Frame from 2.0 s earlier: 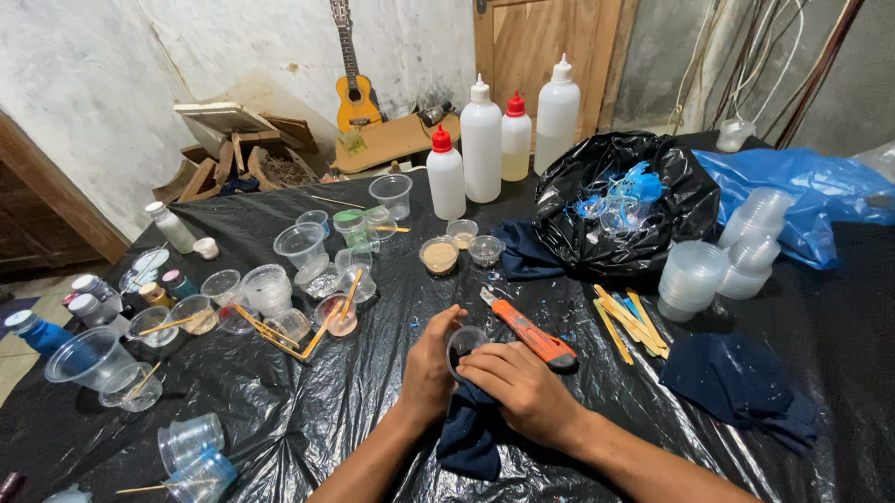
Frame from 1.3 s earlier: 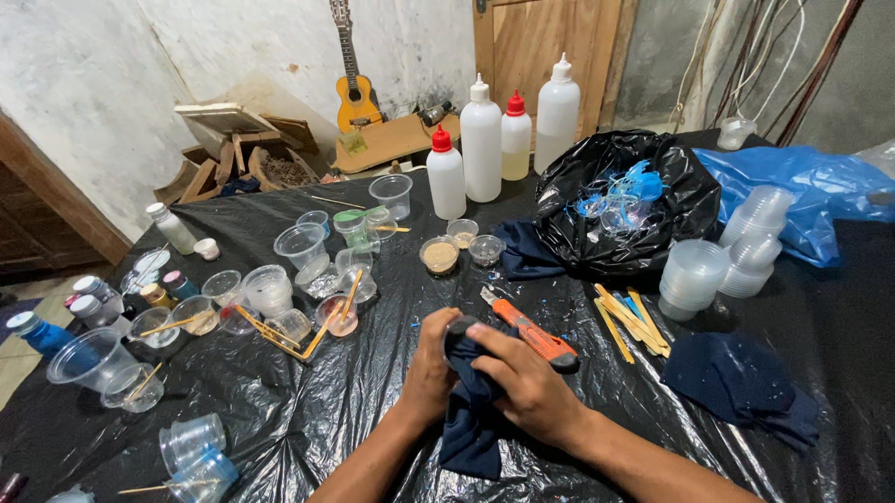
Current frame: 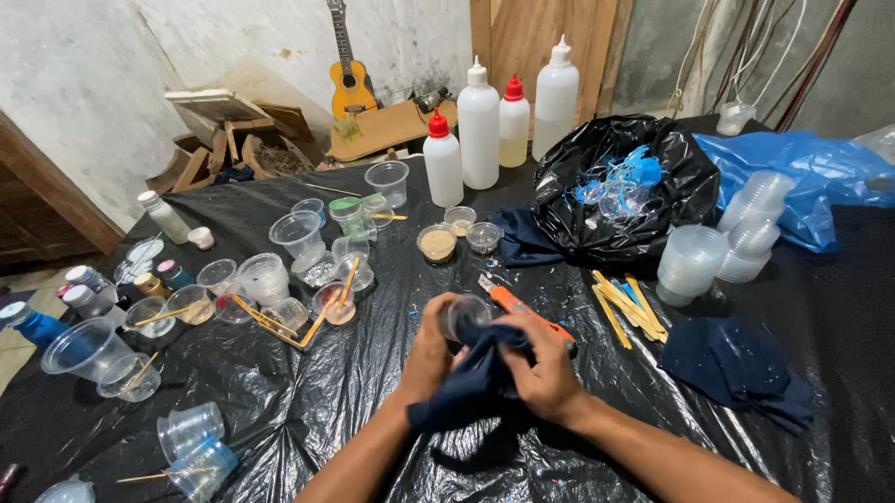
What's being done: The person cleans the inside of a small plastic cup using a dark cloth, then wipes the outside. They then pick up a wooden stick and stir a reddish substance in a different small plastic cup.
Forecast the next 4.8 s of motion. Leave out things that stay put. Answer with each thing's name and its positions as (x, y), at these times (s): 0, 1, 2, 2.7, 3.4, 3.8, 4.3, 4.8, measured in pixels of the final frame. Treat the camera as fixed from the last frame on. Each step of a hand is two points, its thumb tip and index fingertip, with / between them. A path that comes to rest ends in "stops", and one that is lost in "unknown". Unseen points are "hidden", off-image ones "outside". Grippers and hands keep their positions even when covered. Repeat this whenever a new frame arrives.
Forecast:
small clear plastic cup: (466, 320) (462, 346) (466, 344) (453, 334) (465, 338) (477, 341) (487, 335) (435, 304)
dark navy cloth: (473, 380) (497, 373) (477, 413) (473, 405) (499, 391) (479, 422) (477, 417) (512, 348)
left hand: (471, 346)/(454, 300) (487, 355)/(456, 294) (466, 349)/(472, 321) (481, 336)/(453, 310) (479, 361)/(465, 311) (468, 341)/(471, 312) (485, 350)/(487, 320) (438, 305)/(426, 283)
right hand: (504, 346)/(495, 326) (524, 343)/(521, 321) (469, 383)/(459, 377) (492, 371)/(476, 360) (494, 372)/(497, 345) (469, 396)/(468, 349) (491, 370)/(487, 363) (542, 308)/(526, 290)

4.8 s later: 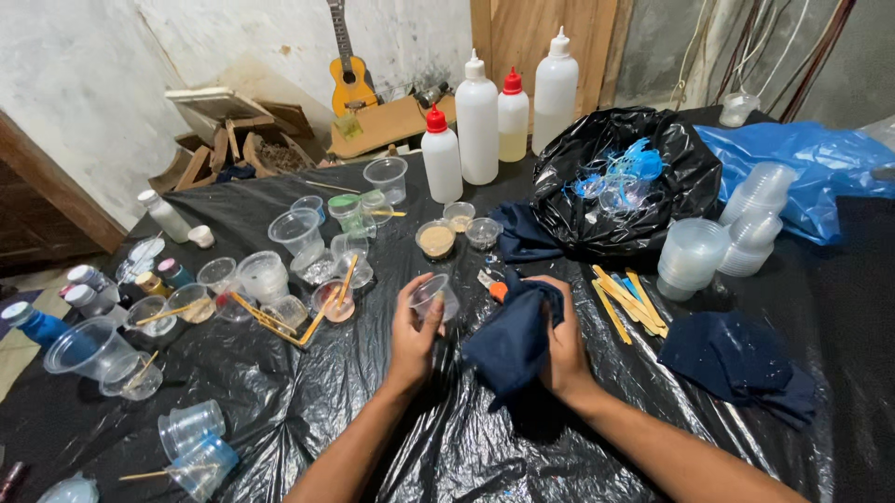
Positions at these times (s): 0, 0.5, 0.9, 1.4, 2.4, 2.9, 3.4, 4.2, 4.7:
small clear plastic cup: (434, 299) (462, 312) (455, 313) (456, 324) (455, 322) (456, 327) (463, 325) (451, 321) (476, 334)
dark navy cloth: (510, 342) (486, 372) (480, 380) (482, 380) (497, 358) (478, 372) (478, 384) (473, 371) (459, 398)
left hand: (436, 300)/(425, 278) (474, 327)/(459, 281) (451, 319)/(461, 342) (456, 320)/(475, 310) (428, 308)/(475, 305) (449, 323)/(474, 315) (450, 317)/(472, 300) (460, 339)/(454, 298) (475, 340)/(479, 314)
right hand: (541, 302)/(525, 284) (493, 359)/(488, 295) (480, 371)/(468, 313) (510, 358)/(471, 320) (500, 344)/(511, 291) (513, 357)/(476, 317) (487, 349)/(488, 351) (486, 372)/(464, 333) (449, 401)/(477, 355)

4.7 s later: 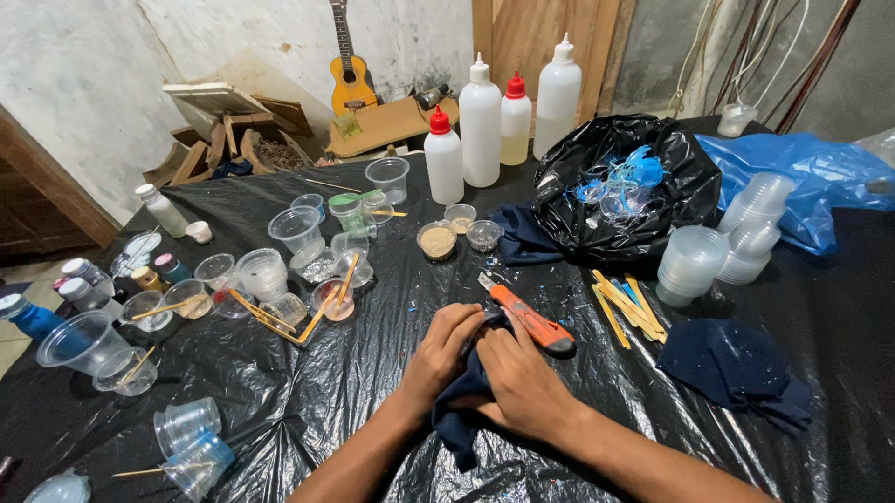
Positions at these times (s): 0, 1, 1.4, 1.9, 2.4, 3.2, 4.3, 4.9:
small clear plastic cup: (478, 335) (463, 320) (457, 318) (457, 316) (455, 311) (486, 333) (636, 161) (706, 191)
dark navy cloth: (461, 400) (476, 409) (472, 407) (482, 397) (592, 442) (613, 405) stops
left hand: (477, 342)/(482, 315) (474, 334)/(453, 301) (475, 327)/(447, 297) (467, 327)/(447, 293) (469, 324)/(448, 289) (493, 352)/(478, 305) (484, 339)/(481, 304) (490, 340)/(479, 293)
right hand: (450, 402)/(479, 356) (475, 401)/(480, 362) (490, 382)/(474, 359) (493, 383)/(486, 357) (541, 437)/(533, 376) (508, 294)/(483, 303) (628, 176)/(650, 145) (682, 206)/(720, 193)

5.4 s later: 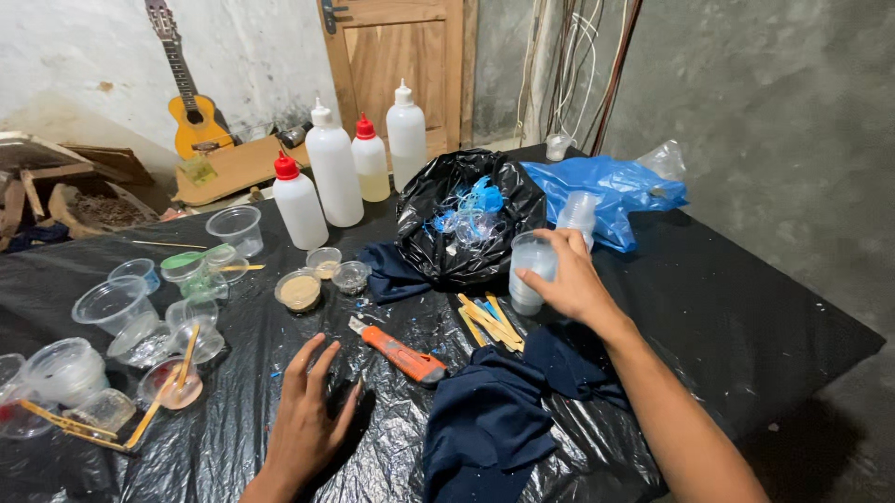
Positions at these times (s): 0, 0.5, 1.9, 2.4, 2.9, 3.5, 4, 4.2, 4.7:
small plastic cup with reddish residue: (171, 384) (171, 384) (171, 384) (218, 375) (271, 364) (323, 394) (323, 402) stops
wooden stir stick: (187, 356) (187, 356) (187, 356) (187, 356) (286, 343) (341, 379) (331, 397) stops
left hand: (359, 393)/(336, 344) (358, 392)/(335, 345) (265, 369)/(249, 355) (219, 376)/(127, 356) (280, 369)/(237, 337) (341, 402)/(327, 368) (345, 404)/(326, 384) stops
right hand: (521, 273)/(534, 234) (494, 272)/(503, 236) (425, 327)/(407, 305) (364, 434)/(345, 433) (324, 389)/(331, 317) (357, 368)/(342, 365) (350, 383)/(345, 394) (349, 386)/(345, 397) (347, 385)/(338, 387)

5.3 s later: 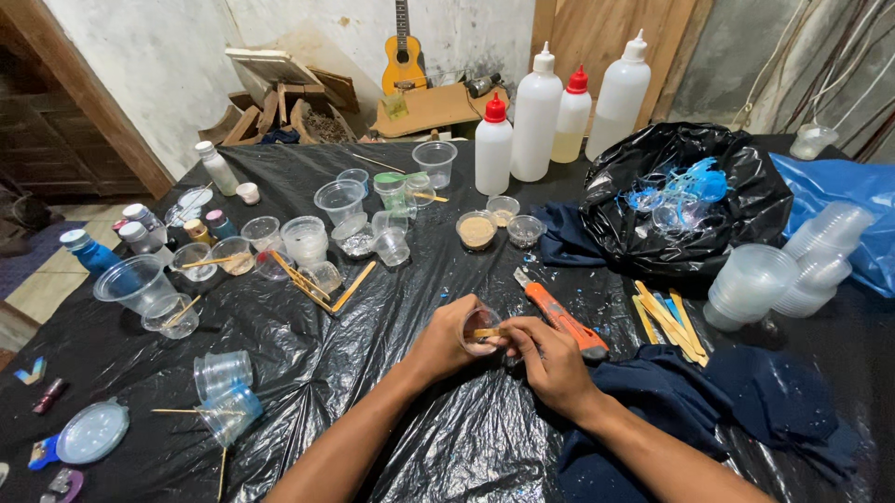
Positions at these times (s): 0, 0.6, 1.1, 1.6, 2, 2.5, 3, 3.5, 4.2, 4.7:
left hand: (503, 344)/(482, 325) (497, 341)/(490, 309) (503, 338)/(493, 308) (500, 339)/(492, 309) (499, 346)/(491, 309) (492, 337)/(491, 315) (493, 335)/(493, 313) (500, 335)/(490, 294) (502, 338)/(494, 304) (499, 339)/(493, 304)
right hand: (516, 333)/(503, 329) (524, 316)/(506, 319) (522, 317)/(508, 321) (499, 337)/(489, 335) (500, 353)/(490, 340) (493, 364)/(488, 355) (492, 366)/(487, 357) (524, 313)/(512, 307) (499, 323)/(505, 323) (507, 325)/(505, 322)

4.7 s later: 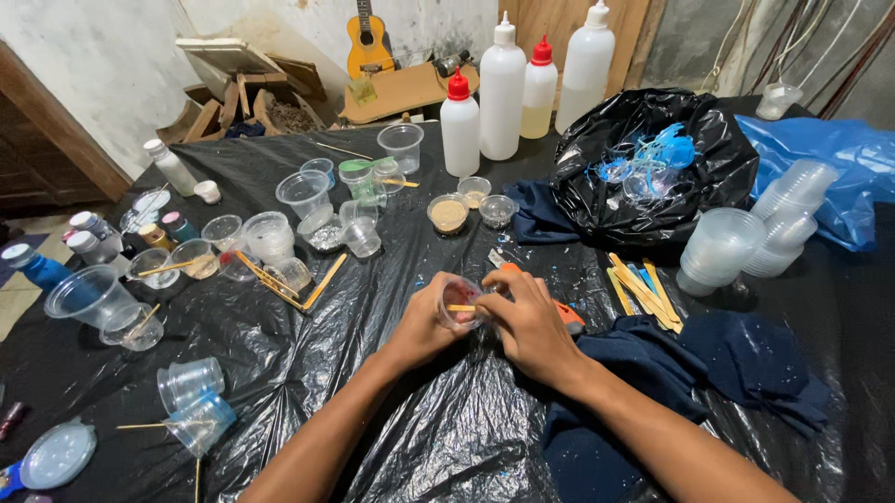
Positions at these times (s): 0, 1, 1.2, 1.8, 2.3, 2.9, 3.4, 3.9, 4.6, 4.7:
small plastic cup with reddish residue: (461, 306) (462, 298) (462, 306) (462, 323) (458, 325) (458, 324) (468, 312) (471, 324) stops
wooden stir stick: (466, 309) (466, 301) (464, 305) (464, 325) (462, 327) (462, 328) (487, 302) (489, 308) (487, 300) (487, 301)
left hand: (476, 324)/(467, 290) (486, 332)/(467, 274) (485, 345)/(470, 270) (473, 333)/(469, 308) (477, 336)/(467, 315) (473, 338)/(458, 318) (482, 336)/(461, 285) (483, 340)/(469, 299) (473, 329)/(459, 313) (474, 326)/(465, 306)
right hand: (480, 310)/(479, 307) (485, 308)/(474, 297) (492, 311)/(479, 299) (486, 322)/(475, 318) (481, 326)/(471, 321) (481, 326)/(471, 318) (487, 313)/(509, 258) (475, 313)/(471, 293) (481, 307)/(485, 322) (479, 305)/(487, 322)

